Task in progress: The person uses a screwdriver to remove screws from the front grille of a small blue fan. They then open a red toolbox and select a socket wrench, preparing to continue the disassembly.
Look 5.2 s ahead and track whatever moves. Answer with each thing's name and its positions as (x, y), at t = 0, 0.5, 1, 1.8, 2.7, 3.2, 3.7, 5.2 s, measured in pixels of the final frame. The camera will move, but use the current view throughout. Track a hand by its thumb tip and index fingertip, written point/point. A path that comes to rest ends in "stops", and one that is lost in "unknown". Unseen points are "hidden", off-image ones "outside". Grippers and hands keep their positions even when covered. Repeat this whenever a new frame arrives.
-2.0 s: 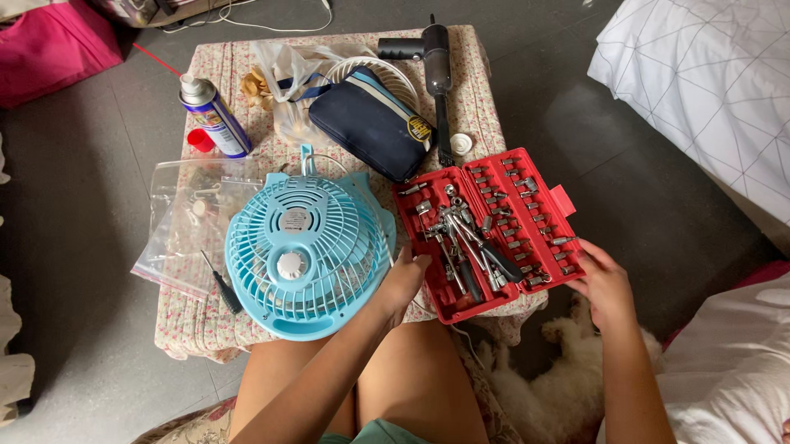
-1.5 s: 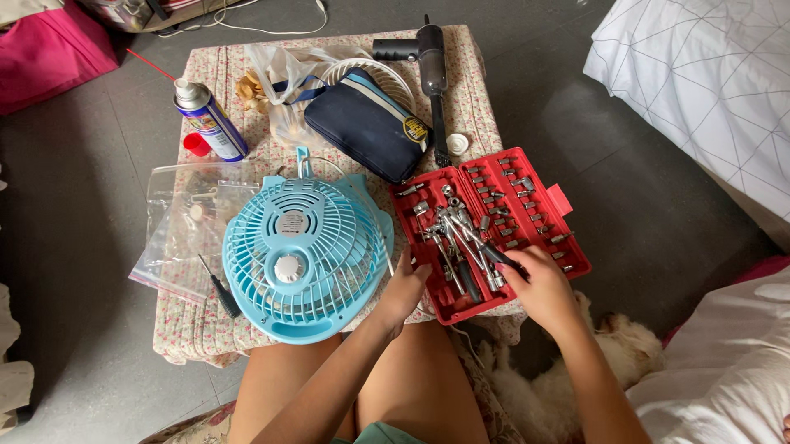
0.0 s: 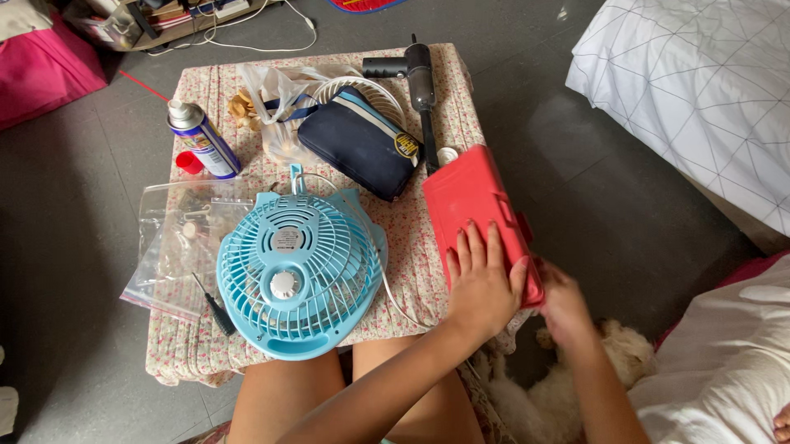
red plastic toolbox: (481, 226) (484, 230) (483, 234) (451, 249) stops
ratchet wrench with black handle: hidden hidden hidden (494, 227) (480, 228) (497, 247) stops
left hand: (527, 261)/(488, 223) (525, 267)/(473, 219) (506, 242)/(435, 197) (489, 281)/(465, 241) (507, 276)/(479, 230) (485, 213)/(454, 190) (461, 227)/(448, 195) (507, 239)/(483, 198)
right hand: (543, 263)/(529, 257) (543, 253)/(529, 261) (528, 226)/(528, 216) (489, 249)/(493, 221) (499, 256)/(497, 233) (506, 194)/(501, 173) (493, 198)/(485, 183) (511, 264)/(515, 243)

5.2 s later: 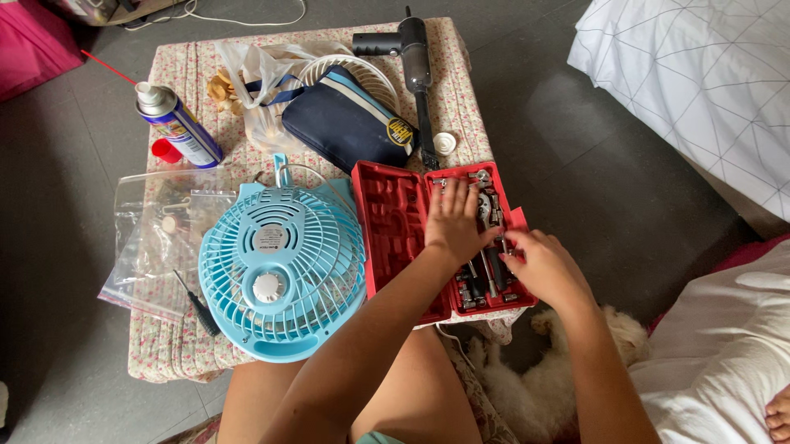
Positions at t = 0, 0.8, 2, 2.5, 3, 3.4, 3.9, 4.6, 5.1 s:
ratchet wrench with black handle: (490, 237) (490, 237) (490, 237) (490, 237) (490, 237) (505, 227) (496, 225) (500, 233) (494, 236)
left hand: (500, 229)/(476, 185) (457, 234)/(464, 206) (460, 274)/(458, 247) (455, 268)/(453, 239) (413, 236)/(405, 206) (410, 239)/(403, 209) (421, 241)/(415, 211) (438, 242)/(432, 213) (371, 221)/(364, 176)
right hand: (504, 255)/(509, 233) (507, 244)/(501, 231) (514, 270)/(519, 274) (513, 237)/(517, 229) (499, 223)/(505, 214) (503, 227)/(506, 226) (497, 224)/(508, 222) (502, 249)/(508, 246) (507, 244)/(514, 241)

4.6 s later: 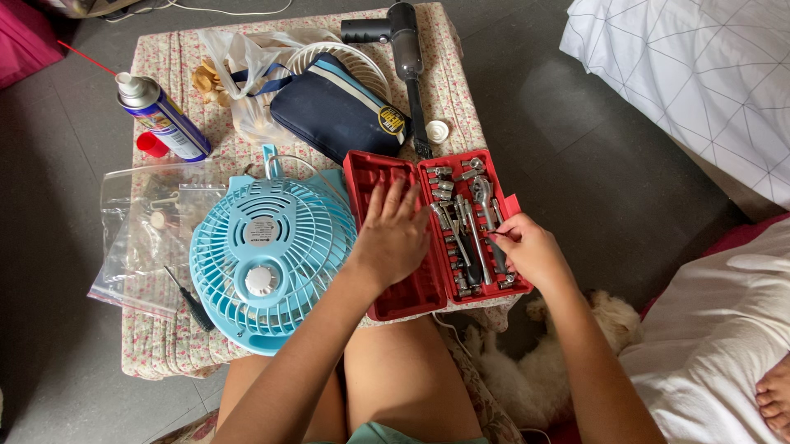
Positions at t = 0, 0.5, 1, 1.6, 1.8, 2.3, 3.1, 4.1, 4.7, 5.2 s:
ratchet wrench with black handle: (491, 222) (485, 225) (488, 212) (405, 248) (402, 245) (400, 266) (400, 266) (402, 273) (406, 265) (406, 265)
chrome sliding T-bar handle: hidden hidden hidden (502, 230) (502, 230) (502, 230) (489, 219) (492, 226) stops
left hand: (430, 232)/(423, 203) (362, 213)/(353, 168) (356, 219)/(356, 170) (361, 216)/(359, 170) (364, 212)/(358, 170) (365, 214)/(361, 177) (400, 228)/(400, 198) (403, 218)/(401, 205) (425, 218)/(427, 206) (420, 199)/(424, 186)
right hand: (494, 238)/(499, 235) (499, 234)/(506, 230) (487, 237)/(495, 234) (409, 265)/(414, 255) (403, 259)/(413, 246) (456, 247)/(471, 233) (493, 240)/(499, 237) (401, 257)/(422, 248) (441, 231)/(454, 220) (453, 215)/(452, 204)

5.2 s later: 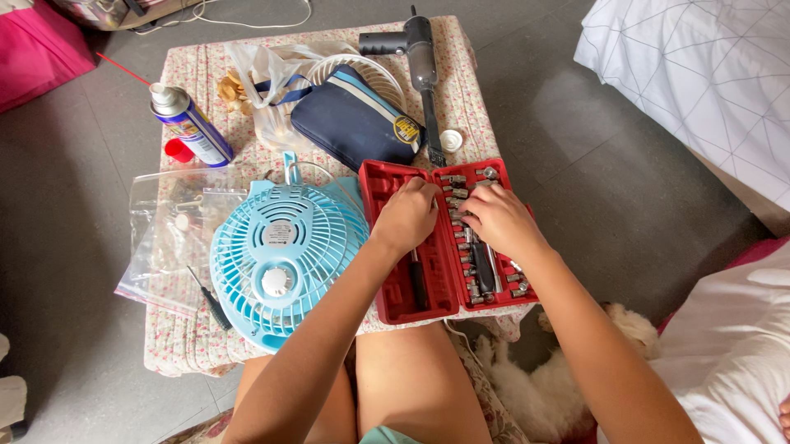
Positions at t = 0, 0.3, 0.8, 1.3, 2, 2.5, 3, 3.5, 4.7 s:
left hand: (433, 205)/(437, 192) (432, 210)/(435, 200) (470, 230)/(460, 197) (491, 244)/(492, 221) (461, 281)/(466, 261) (488, 277)/(496, 262) (501, 244)/(493, 232) (479, 236)/(475, 218) (487, 244)/(482, 229)
right hand: (466, 221)/(465, 211) (466, 222)/(462, 219) (482, 226)/(473, 208) (508, 251)/(504, 238) (520, 273)/(515, 258) (527, 276)/(529, 258) (522, 272)/(527, 263) (515, 268)/(517, 260) (529, 272)/(517, 260)

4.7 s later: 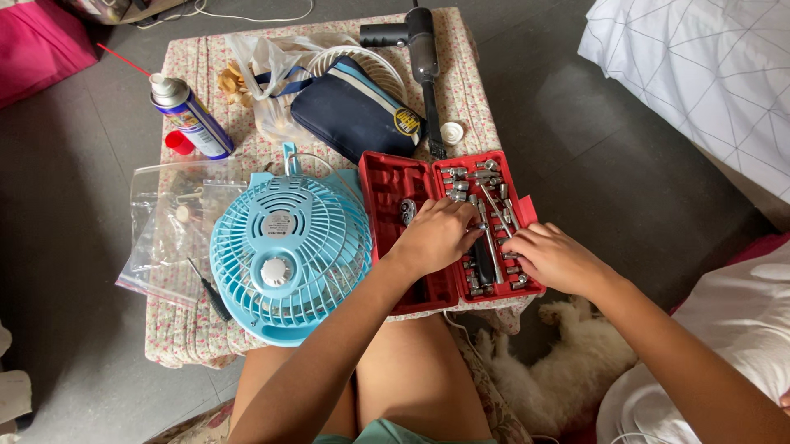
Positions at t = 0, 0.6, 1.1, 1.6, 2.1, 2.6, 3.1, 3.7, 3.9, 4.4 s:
ratchet wrench with black handle: (410, 222) (410, 222) (410, 222) (410, 222) (410, 222) (410, 222) (410, 222) (410, 222) (410, 222) (411, 243)
left hand: (477, 235)/(472, 220) (476, 236)/(471, 223) (503, 265)/(498, 257) (505, 262)/(510, 252) (487, 239)/(491, 223) (470, 236)/(473, 222) (460, 235)/(461, 221) (426, 216)/(425, 202) (376, 190)/(379, 176) (393, 208)/(393, 188)
right hand: (521, 263)/(509, 251) (528, 269)/(502, 250) (547, 256)/(536, 245) (532, 256)/(531, 238) (522, 251)/(520, 234) (513, 245)/(517, 234) (512, 247)/(513, 236) (490, 231)/(502, 237) (441, 233)/(452, 232) (422, 256)/(437, 248)

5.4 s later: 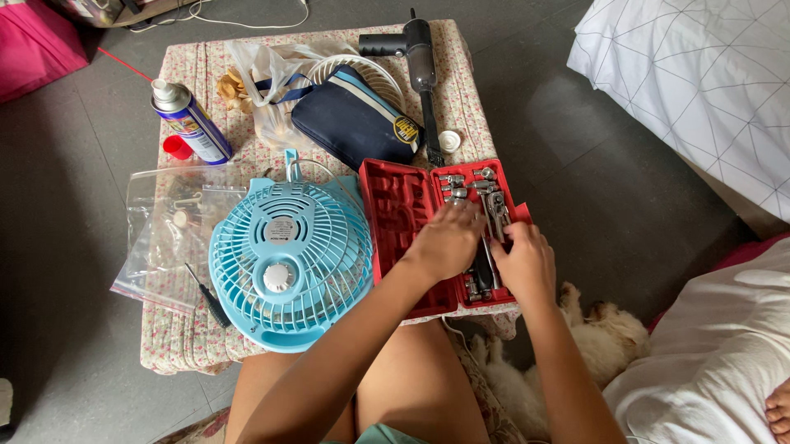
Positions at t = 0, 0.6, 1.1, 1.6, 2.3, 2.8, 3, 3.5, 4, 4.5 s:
red plastic toolbox: (448, 238) (478, 226) (491, 228) (486, 240) (464, 231) (442, 228) stops
left hand: (467, 238)/(482, 212) (449, 206)/(416, 167) (536, 251)/(518, 205) (536, 270)/(517, 212) (490, 250)/(479, 172) (384, 197)/(379, 158) (384, 197)/(378, 157) (454, 236)/(458, 202) (470, 248)/(468, 220) (468, 244)/(462, 226)
right hand: (492, 240)/(507, 232) (540, 229)/(531, 220) (542, 220)/(534, 216) (533, 237)/(527, 238) (514, 251)/(507, 253) (496, 235)/(482, 207) (498, 234)/(482, 210) (492, 199)/(489, 188) (505, 218)/(492, 208) (502, 219)/(495, 206)

